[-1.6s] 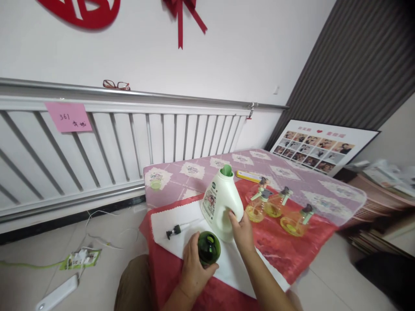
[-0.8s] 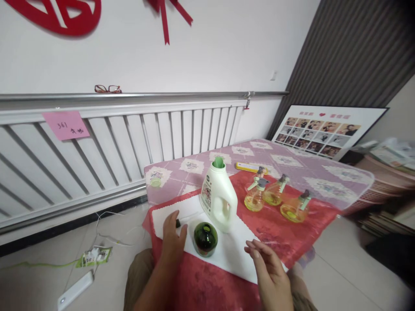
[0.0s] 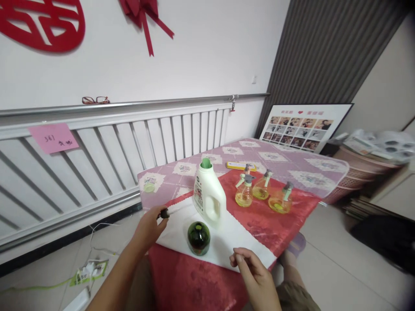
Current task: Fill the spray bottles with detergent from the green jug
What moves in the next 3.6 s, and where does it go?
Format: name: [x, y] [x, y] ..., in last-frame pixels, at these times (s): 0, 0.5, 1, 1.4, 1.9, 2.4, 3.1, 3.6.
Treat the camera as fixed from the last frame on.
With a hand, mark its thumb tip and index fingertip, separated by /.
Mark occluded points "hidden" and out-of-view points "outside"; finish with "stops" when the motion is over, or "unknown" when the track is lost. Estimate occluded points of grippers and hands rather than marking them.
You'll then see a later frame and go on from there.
black pump head with tube: [164, 213] [176, 211] [190, 216] [202, 220] [203, 222] [198, 222] stops
left hand: [165, 218]/[168, 210] [169, 212]/[176, 212] [203, 220]/[200, 223] [194, 217]/[204, 210] [199, 244]/[190, 223] [201, 244]/[192, 223] [201, 244]/[192, 223] [196, 240]/[192, 224]
right hand: [237, 255]/[234, 253] [238, 258]/[235, 255] [235, 261]/[232, 260] [226, 254]/[223, 255] [202, 228]/[203, 216] [197, 227]/[197, 220] [197, 228]/[197, 221] [195, 230]/[201, 218]

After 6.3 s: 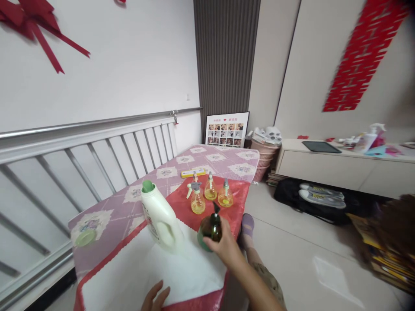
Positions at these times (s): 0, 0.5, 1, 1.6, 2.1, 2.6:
dark green round bottle: [210, 232] [214, 205] stops
black pump head with tube: [215, 213] [215, 193] [212, 190] stops
right hand: [206, 237]/[212, 216] [210, 208]/[215, 195] [196, 250]/[199, 225] [167, 208]/[159, 183] [182, 239]/[183, 216] [168, 228]/[166, 220]

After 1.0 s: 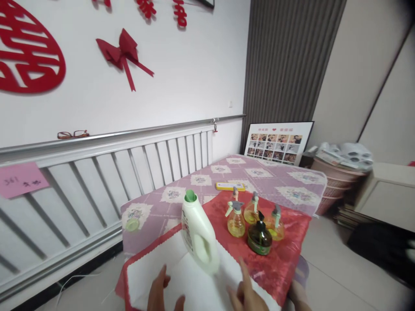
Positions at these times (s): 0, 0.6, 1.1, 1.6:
left hand: [176, 288]/[162, 257] [161, 228]/[153, 201] [188, 308]/[188, 275] outside
right hand: [235, 287]/[241, 258] [212, 231]/[207, 203] [221, 269]/[224, 241] [206, 249]/[204, 238]

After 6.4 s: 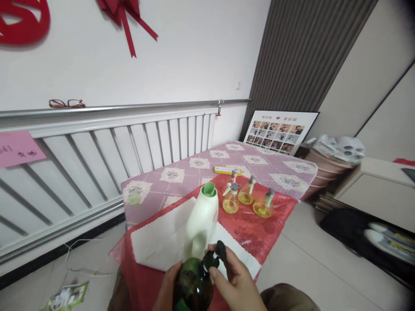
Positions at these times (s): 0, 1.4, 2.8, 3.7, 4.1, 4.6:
dark green round bottle: [193, 286] [184, 187] [190, 185] [191, 183] stops
black pump head with tube: [215, 257] [236, 252] stops
left hand: [192, 303]/[181, 262] [179, 199]/[184, 172] [181, 194]/[195, 172] [179, 191]/[195, 170] [180, 189]/[199, 170] [179, 187]/[200, 170]
right hand: [210, 266]/[207, 247] [234, 251]/[231, 252] [229, 250]/[230, 257] stops

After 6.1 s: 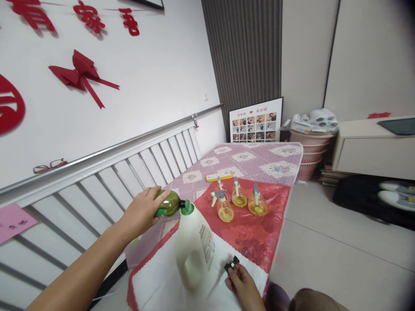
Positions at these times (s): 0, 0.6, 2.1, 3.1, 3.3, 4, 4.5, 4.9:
dark green round bottle: [167, 204] [168, 203] [169, 201] [171, 199] [171, 198] [177, 194] stops
left hand: [155, 213]/[170, 192] [155, 213]/[170, 192] [153, 208]/[173, 190] [154, 203]/[176, 190] [157, 201]/[178, 189] [161, 199]/[185, 189] [171, 205]/[188, 192] [162, 204]/[183, 190]

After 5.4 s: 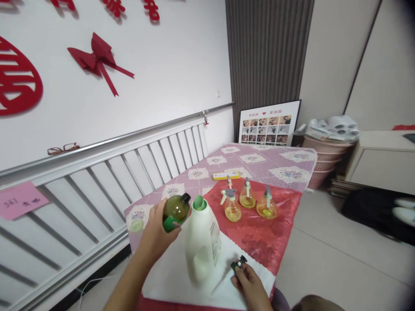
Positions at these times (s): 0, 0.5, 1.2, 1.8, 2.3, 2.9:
dark green round bottle: [175, 212] [179, 282] [200, 306] [199, 309] [201, 310] [202, 305]
black pump head with tube: [238, 263] [243, 250] [203, 271] [210, 287] [204, 283] [205, 281]
left hand: [178, 224]/[168, 197] [185, 301]/[162, 270] outside/[181, 286] outside/[182, 289] outside/[182, 290] outside/[186, 287]
right hand: [233, 263]/[236, 270] [243, 249]/[246, 250] [201, 279]/[199, 260] [202, 298]/[205, 283] [198, 295]/[199, 282] [193, 295]/[195, 275]

